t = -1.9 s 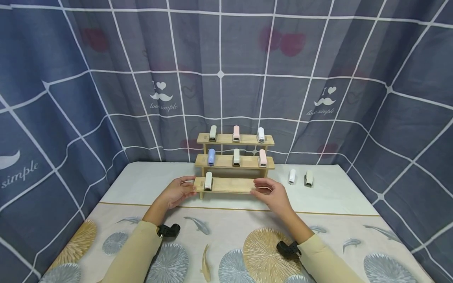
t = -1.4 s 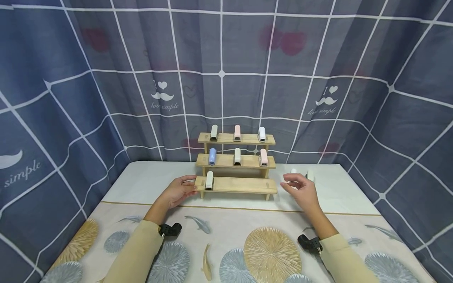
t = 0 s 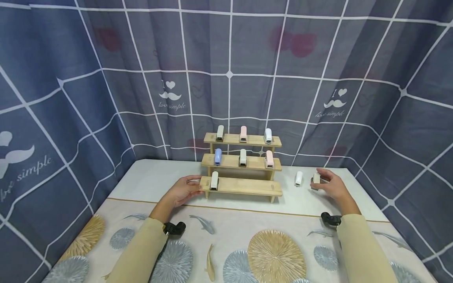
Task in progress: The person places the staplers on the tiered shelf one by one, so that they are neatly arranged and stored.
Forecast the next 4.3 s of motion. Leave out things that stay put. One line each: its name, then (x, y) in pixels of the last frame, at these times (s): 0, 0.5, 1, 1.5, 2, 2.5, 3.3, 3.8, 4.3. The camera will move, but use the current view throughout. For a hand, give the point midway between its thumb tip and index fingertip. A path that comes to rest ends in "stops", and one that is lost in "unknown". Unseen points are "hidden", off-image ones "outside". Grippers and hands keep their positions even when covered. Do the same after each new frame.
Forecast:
cream mini stapler: (316, 180) (316, 179) (316, 180) (316, 179) (314, 181) (307, 187) (294, 196) (284, 199) (275, 201)
right hand: (315, 178) (316, 180) (315, 181) (315, 180) (313, 181) (305, 189) (293, 197) (283, 202) (274, 203)

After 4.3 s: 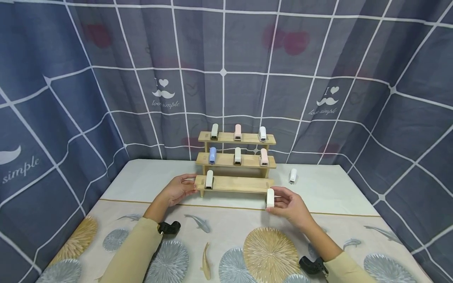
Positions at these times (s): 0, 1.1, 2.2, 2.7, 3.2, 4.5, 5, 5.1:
cream mini stapler: (270, 198) (244, 190) (235, 180) stops
right hand: (269, 201) (241, 192) (232, 182) (233, 182) (236, 182) (291, 174) stops

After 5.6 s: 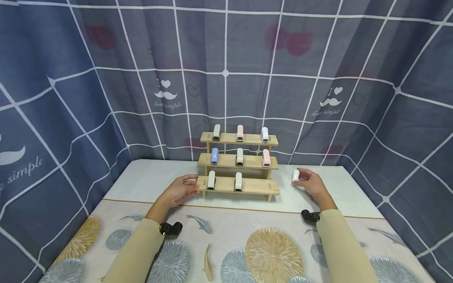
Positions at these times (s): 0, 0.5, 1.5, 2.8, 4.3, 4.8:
white mini stapler: (295, 176) (295, 176) hidden (291, 184) (272, 186) (267, 183)

